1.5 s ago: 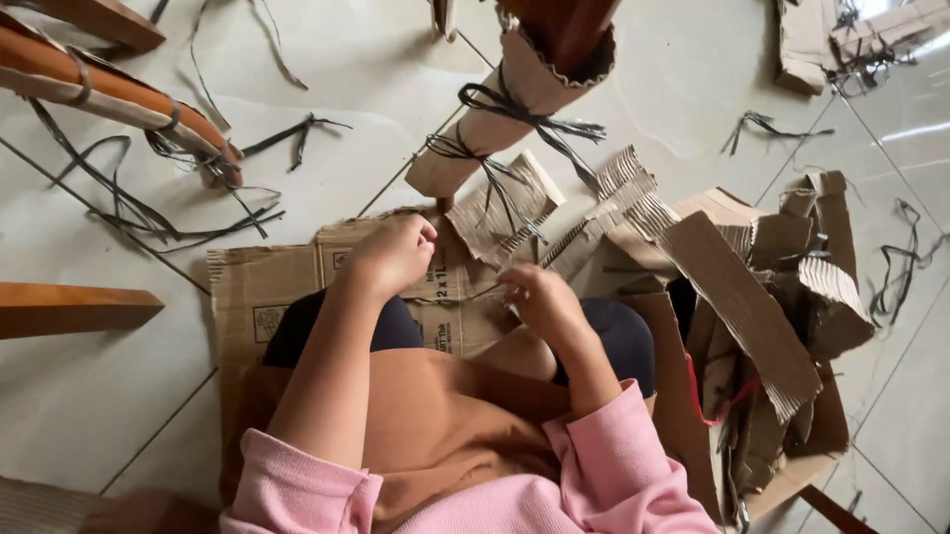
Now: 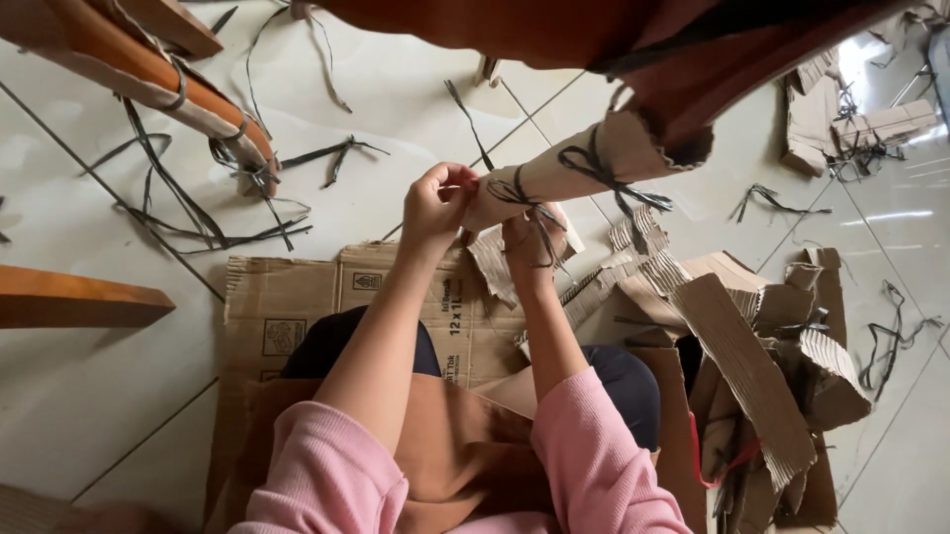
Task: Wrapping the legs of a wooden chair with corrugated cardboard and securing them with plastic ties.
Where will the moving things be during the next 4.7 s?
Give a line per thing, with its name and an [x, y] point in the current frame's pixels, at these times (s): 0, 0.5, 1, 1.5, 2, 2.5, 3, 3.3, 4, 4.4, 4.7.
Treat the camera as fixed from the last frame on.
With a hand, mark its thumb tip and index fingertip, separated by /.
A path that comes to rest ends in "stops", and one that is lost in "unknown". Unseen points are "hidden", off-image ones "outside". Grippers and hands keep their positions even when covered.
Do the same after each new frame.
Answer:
black plastic tie: [478, 141] [441, 168] [497, 243] [492, 239] [480, 226] [472, 227] [476, 230] [468, 228] [474, 213] [498, 214] [503, 219]
left hand: [475, 184]/[480, 181] [479, 200]/[484, 191] [488, 228]/[494, 229] [494, 238]/[503, 235] [487, 221]/[481, 224] [469, 206]/[462, 206] [459, 218]/[471, 230] [455, 197]/[473, 217] [447, 174]/[464, 191] [470, 210]/[479, 228] [494, 222]/[490, 234]
right hand: [507, 189]/[513, 200] [507, 194]/[506, 191] [501, 258]/[495, 252] [498, 252]/[492, 248] [489, 239]/[479, 233] [484, 242]/[479, 241] [495, 256]/[485, 244] [474, 259]/[468, 257] [502, 264]/[495, 260] [513, 224]/[516, 227] [512, 231]/[520, 238]

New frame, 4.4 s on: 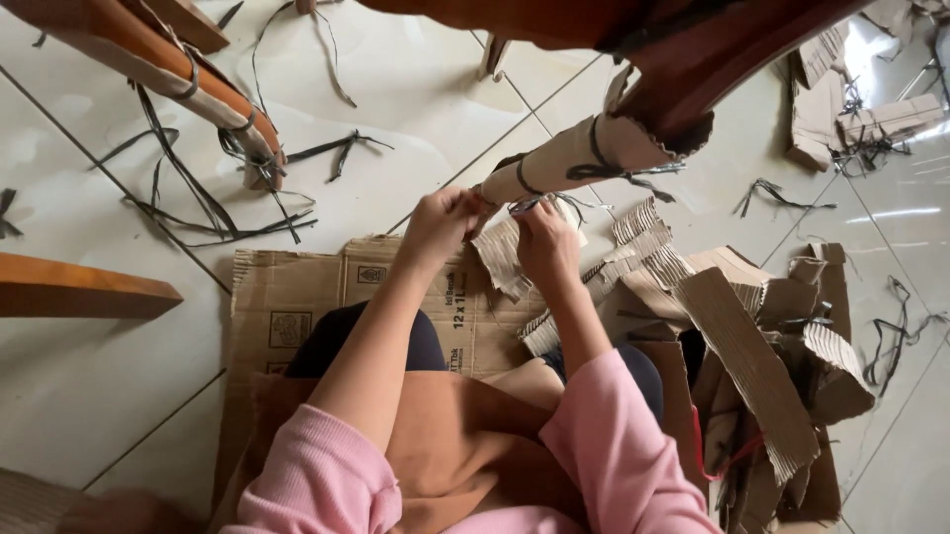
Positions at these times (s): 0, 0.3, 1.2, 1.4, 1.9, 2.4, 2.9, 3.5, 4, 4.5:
left hand: [473, 203]/[483, 220] [497, 214]/[494, 227] [503, 216]/[493, 205] [501, 214]/[494, 204] [491, 224]/[491, 208] [497, 211]/[491, 215] [500, 217]/[490, 218] [491, 215]/[485, 213] [496, 209]/[488, 218] [472, 214]/[472, 218]
right hand: [516, 217]/[519, 220] [516, 223]/[523, 231] [508, 233]/[506, 232] [508, 221]/[510, 215] [497, 221]/[503, 214] [498, 220]/[507, 219] [501, 217]/[503, 213] [507, 218]/[519, 203] [507, 217]/[515, 209] [519, 207]/[514, 212]

